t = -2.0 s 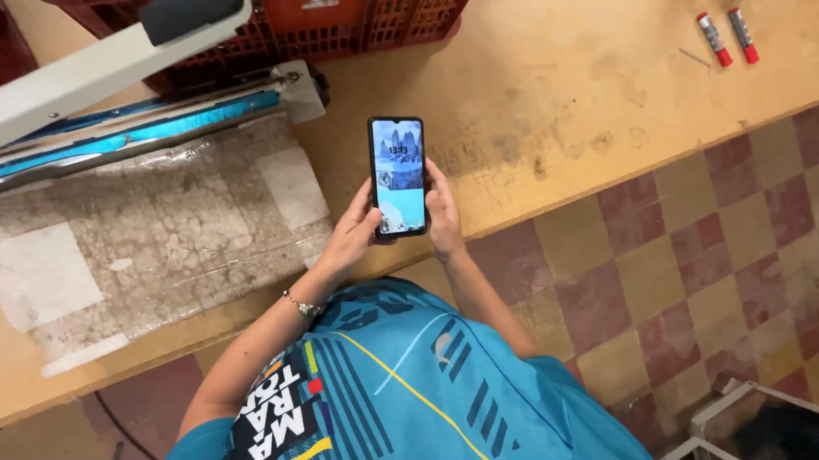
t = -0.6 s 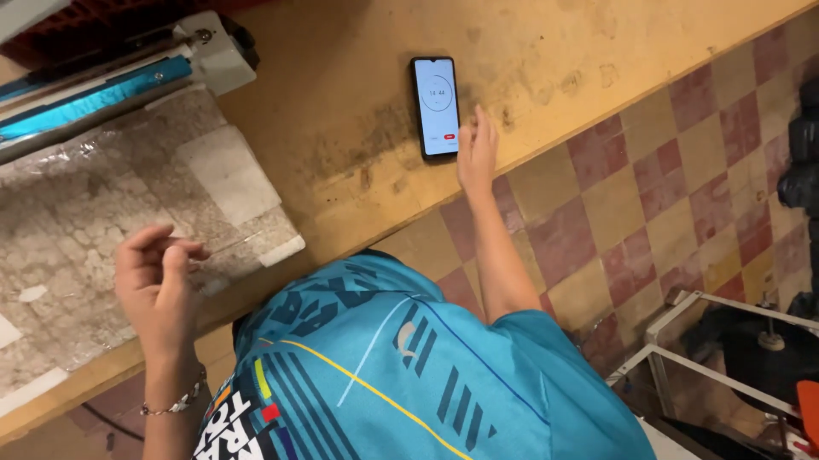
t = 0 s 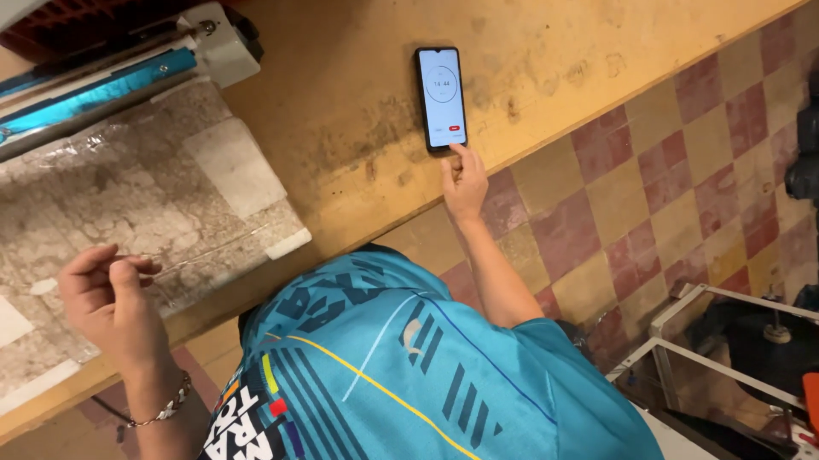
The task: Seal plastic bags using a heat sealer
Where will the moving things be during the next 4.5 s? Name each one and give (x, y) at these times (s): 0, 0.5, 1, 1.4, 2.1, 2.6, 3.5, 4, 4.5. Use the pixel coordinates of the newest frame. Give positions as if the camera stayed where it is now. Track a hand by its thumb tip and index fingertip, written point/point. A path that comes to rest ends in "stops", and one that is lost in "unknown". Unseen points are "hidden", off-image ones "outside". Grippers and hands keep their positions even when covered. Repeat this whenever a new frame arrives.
left hand: (119, 264)/(111, 253) (92, 276)/(87, 266) (100, 272)/(97, 264) (99, 273)/(97, 264) (101, 274)/(100, 264) (103, 274)/(100, 264) (102, 274)/(98, 264) (107, 275)/(100, 267) (123, 283)/(121, 276)
right hand: (446, 159)/(451, 147) (453, 160)/(455, 148) (466, 151)/(460, 136) (449, 142)/(438, 129) (474, 148)/(470, 130) (471, 148)/(460, 132) (482, 149)/(469, 132) (476, 150)/(471, 141) (285, 230)/(281, 225)

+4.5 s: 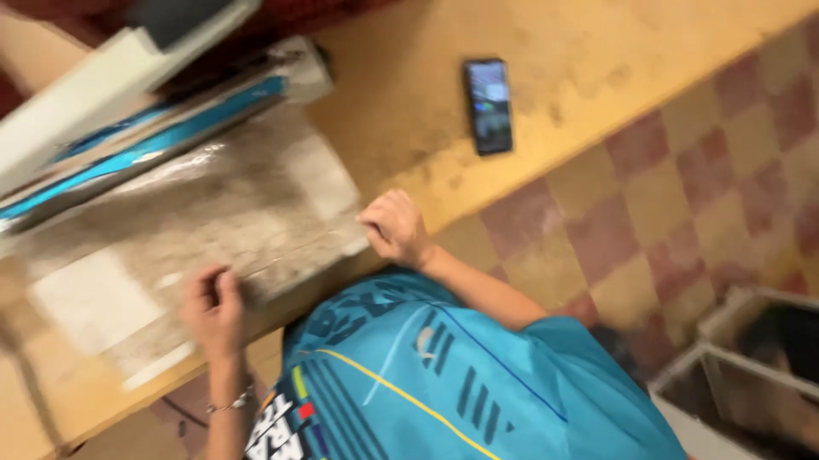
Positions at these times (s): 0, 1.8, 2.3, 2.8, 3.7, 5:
yellow pack of trash bags: hidden hidden hidden (100, 298) (212, 248) (222, 231)
right hand: (362, 226)/(359, 221) (275, 198)/(276, 188) (446, 137)/(467, 123) (481, 140)/(508, 123) (497, 151)/(519, 133) (245, 104)/(254, 95)

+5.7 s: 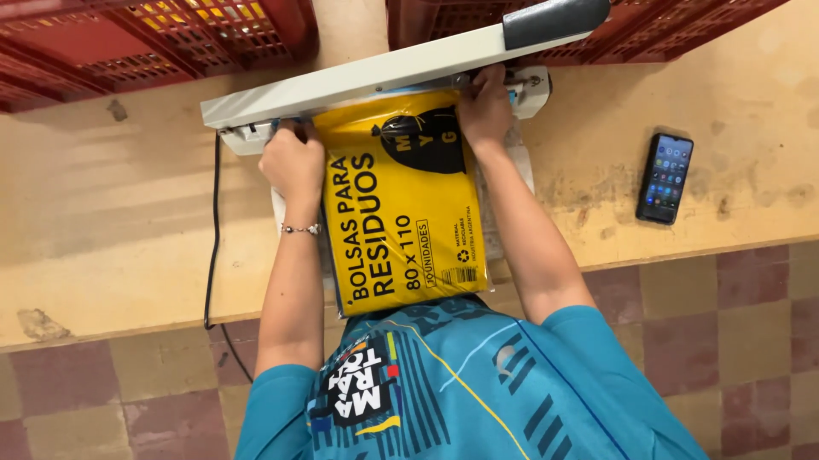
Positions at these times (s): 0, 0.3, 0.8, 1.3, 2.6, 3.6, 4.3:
heat sealer with grey lever arm: (403, 66) (403, 66) (403, 66) (375, 89) (368, 101) (370, 94) (379, 59)
yellow pack of trash bags: (399, 202) (398, 202) (398, 203) (400, 209) (396, 202) (400, 205) (441, 216)
left hand: (306, 132)/(304, 135) (306, 120)/(299, 137) (303, 122)/(298, 136) (301, 127)/(294, 136) (344, 187)/(322, 189) (344, 188)/(324, 191) (387, 248)/(368, 250)
right hand: (475, 89)/(481, 82) (467, 80)/(480, 83) (441, 114)/(442, 107) (388, 53)/(416, 81) (378, 78)/(405, 78) (390, 58)/(402, 71) (492, 125)/(489, 108)

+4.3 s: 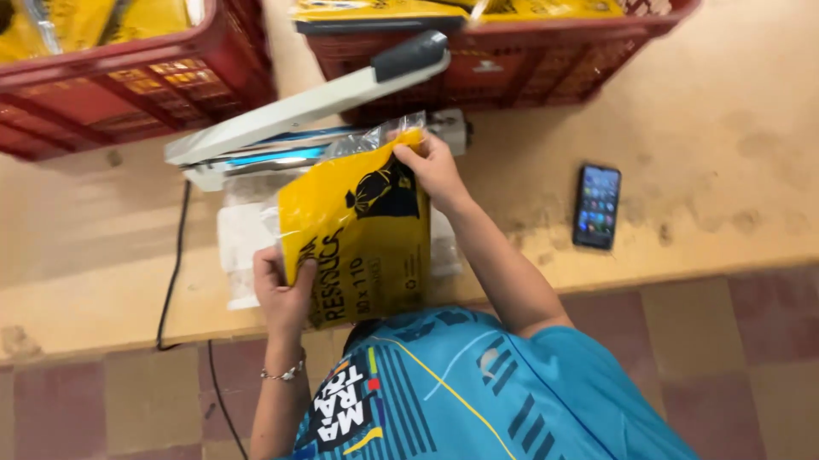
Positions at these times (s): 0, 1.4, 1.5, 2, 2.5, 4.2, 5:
yellow pack of trash bags: (356, 230) (431, 202) (460, 171) outside outside hidden hidden
yellow pack of trash bags: hidden hidden hidden hidden hidden (181, 143) (354, 203)
right hand: (392, 149)/(391, 136) (509, 214)/(511, 206) (541, 191)/(548, 195) outside (314, 191)/(310, 188) (243, 252)/(243, 164) (607, 239)/(615, 223)

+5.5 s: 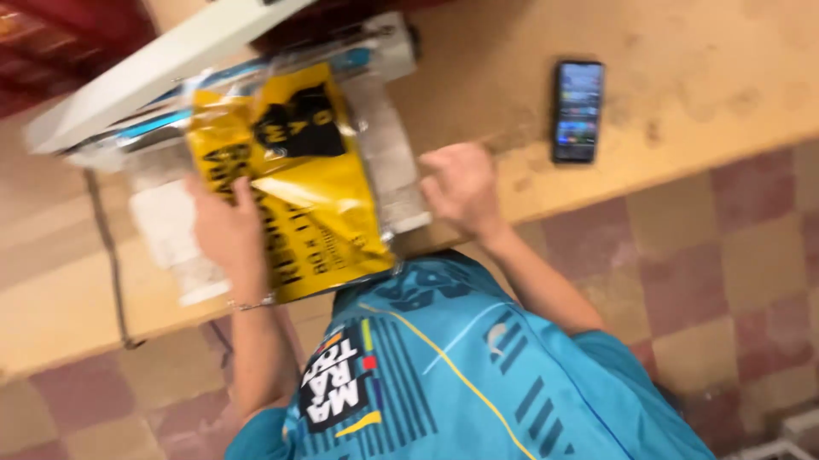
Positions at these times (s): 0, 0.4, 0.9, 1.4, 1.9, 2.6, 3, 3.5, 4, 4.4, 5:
heat sealer with grey lever arm: (173, 64) (173, 64) (173, 64) (173, 64) (173, 64) (173, 64) (173, 64) (173, 64) (173, 64) (210, 54) (214, 77)
yellow pack of trash bags: (292, 181) (303, 165) (314, 170) (277, 211) (271, 199) (270, 196) (281, 197) (293, 187) (285, 186) (299, 188) (291, 195)
left hand: (244, 179)/(198, 174) (321, 207)/(288, 160) (248, 128)/(231, 133) (196, 165)/(164, 162) (309, 196)/(286, 146) (293, 181)/(267, 138) (184, 167)/(177, 167) (178, 137)/(178, 150) (173, 132)/(174, 148) (170, 134)/(167, 146) (177, 136)/(176, 150)
right hand: (427, 180)/(428, 157) (292, 205)/(285, 147) (334, 101)/(376, 51) (330, 118)/(331, 107) (307, 79)/(307, 57) (308, 44)/(305, 44) (315, 95)/(324, 86) (326, 69)/(337, 64) (301, 62)/(305, 54) (186, 24)/(230, 38) (202, 53)/(255, 70)

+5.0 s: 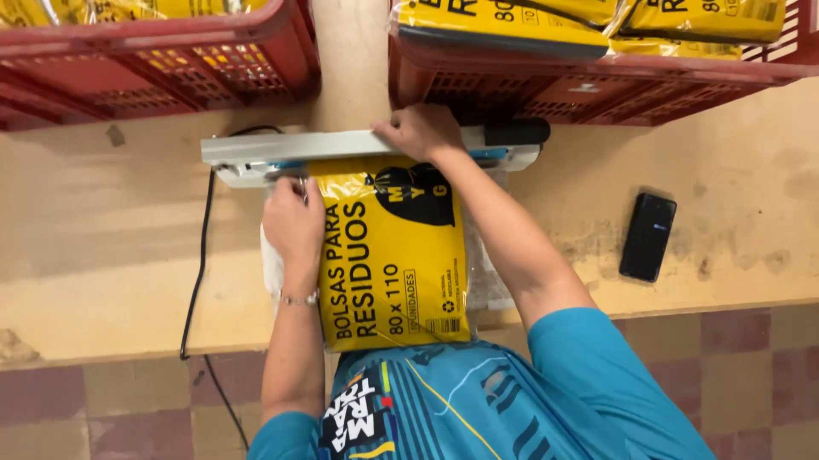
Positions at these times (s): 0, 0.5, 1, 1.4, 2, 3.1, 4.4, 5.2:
heat sealer with grey lever arm: (371, 143) (372, 143) (374, 144) (374, 145) (375, 130) (362, 79) stops
yellow pack of trash bags: (392, 253) (391, 251) (390, 249) (391, 251) (391, 253) (458, 274) hidden hidden
left hand: (311, 180)/(302, 190) (337, 202)/(314, 219) (344, 203)/(317, 218) (353, 206)/(320, 217) (354, 204)/(318, 208) (371, 234)/(373, 235) (395, 291)/(406, 295) (393, 288)/(401, 297)
right hand: (374, 124)/(401, 143) (371, 127)/(398, 139) (372, 129)/(393, 129) (372, 129)/(392, 128) (369, 125)/(388, 127) (503, 263)/(512, 258) (756, 161)/(754, 165) (632, 280)/(645, 266)

